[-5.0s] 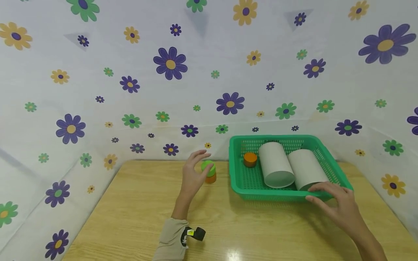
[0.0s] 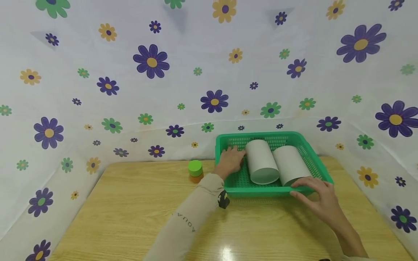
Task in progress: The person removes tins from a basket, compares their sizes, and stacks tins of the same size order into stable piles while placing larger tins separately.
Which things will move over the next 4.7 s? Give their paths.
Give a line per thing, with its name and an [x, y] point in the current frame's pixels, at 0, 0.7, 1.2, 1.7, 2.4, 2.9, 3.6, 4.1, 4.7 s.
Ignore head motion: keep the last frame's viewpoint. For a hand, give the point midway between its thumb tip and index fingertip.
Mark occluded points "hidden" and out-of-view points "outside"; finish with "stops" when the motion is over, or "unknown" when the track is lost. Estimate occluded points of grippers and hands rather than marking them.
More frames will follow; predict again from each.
small round orange tin: hidden [243, 158] [241, 164] [239, 169] [224, 171] [215, 170] [204, 165] [199, 163] [194, 162]
left hand: [242, 158] [244, 154] [243, 160] [242, 166] [227, 167] [219, 164] [208, 161] [203, 160] [197, 159]

